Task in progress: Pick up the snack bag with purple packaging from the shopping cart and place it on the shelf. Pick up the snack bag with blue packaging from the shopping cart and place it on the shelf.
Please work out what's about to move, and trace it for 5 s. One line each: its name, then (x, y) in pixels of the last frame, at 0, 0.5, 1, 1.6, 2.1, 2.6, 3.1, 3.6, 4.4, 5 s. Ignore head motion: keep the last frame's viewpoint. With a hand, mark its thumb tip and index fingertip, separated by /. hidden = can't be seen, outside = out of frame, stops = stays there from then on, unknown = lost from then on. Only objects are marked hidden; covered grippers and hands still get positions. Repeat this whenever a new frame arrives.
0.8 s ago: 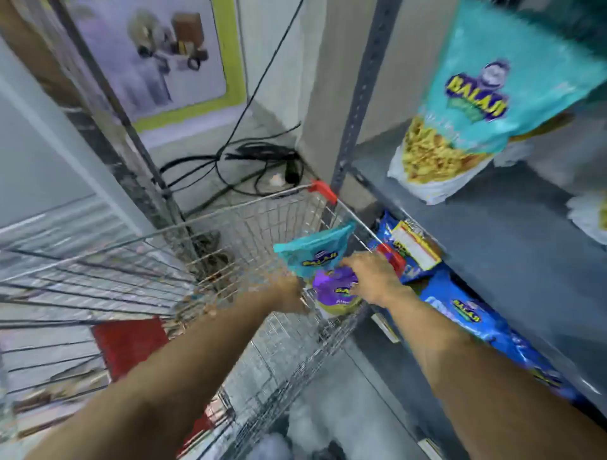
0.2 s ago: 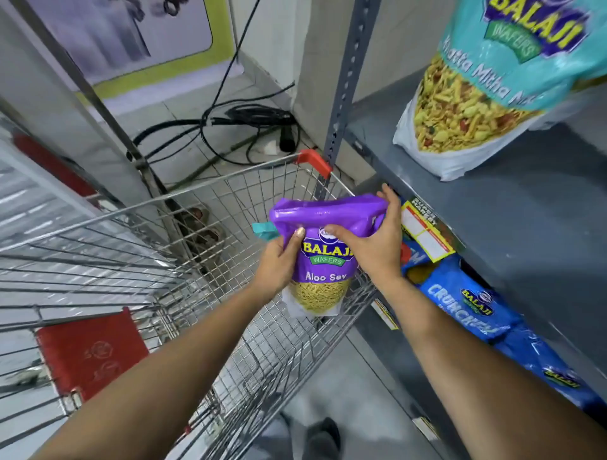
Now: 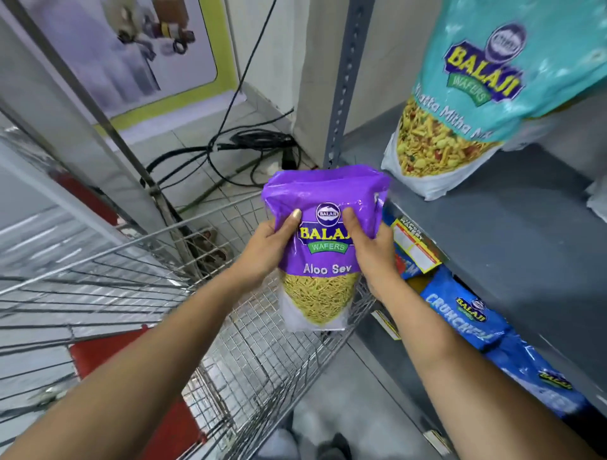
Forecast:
purple Balaji Aloo Sev bag: (322, 248) (440, 236) outside outside hidden hidden hidden outside stops
teal Balaji Khatta Mitha bag: (309, 252) (309, 252) (309, 252) (309, 252) (312, 250) (308, 252) (304, 252) (536, 209) outside outside
left hand: (299, 215)/(312, 230) (455, 167)/(465, 194) outside outside (342, 255)/(315, 275) (303, 269)/(293, 259) (295, 204)/(293, 216) (565, 147)/(530, 145) (536, 144)/(523, 168) (446, 190)/(394, 127)
right hand: (341, 211)/(342, 218) (552, 173)/(525, 192) outside outside (383, 281)/(392, 277) (319, 262)/(329, 246) (328, 206)/(321, 209) outside outside (537, 277)/(596, 251)

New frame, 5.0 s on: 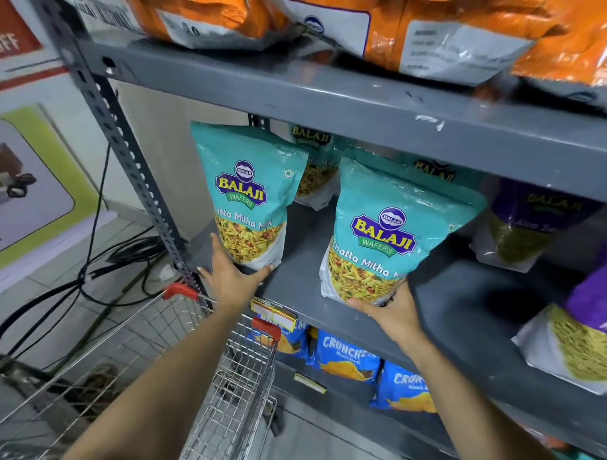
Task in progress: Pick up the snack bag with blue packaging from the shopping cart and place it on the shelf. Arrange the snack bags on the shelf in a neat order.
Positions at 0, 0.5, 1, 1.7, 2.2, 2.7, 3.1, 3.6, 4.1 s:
purple Balaji Aloo Sev bag: (579, 327) (579, 327) (579, 327) (579, 327) outside (572, 304) (559, 299) stops
teal Balaji Khatta Mitha bag: (247, 196) (245, 198) (243, 201) (493, 306) stops
left hand: (272, 264)/(213, 232) (271, 265)/(216, 234) (270, 269)/(215, 239) (391, 335)/(385, 335) (606, 392)/(545, 316) (555, 380)/(513, 322) (547, 378)/(502, 318) (545, 373)/(497, 313) (546, 377)/(497, 311)
right hand: (348, 305)/(377, 268) (349, 311)/(379, 271) (349, 308)/(381, 269) (503, 363)/(507, 356) outside outside outside outside outside

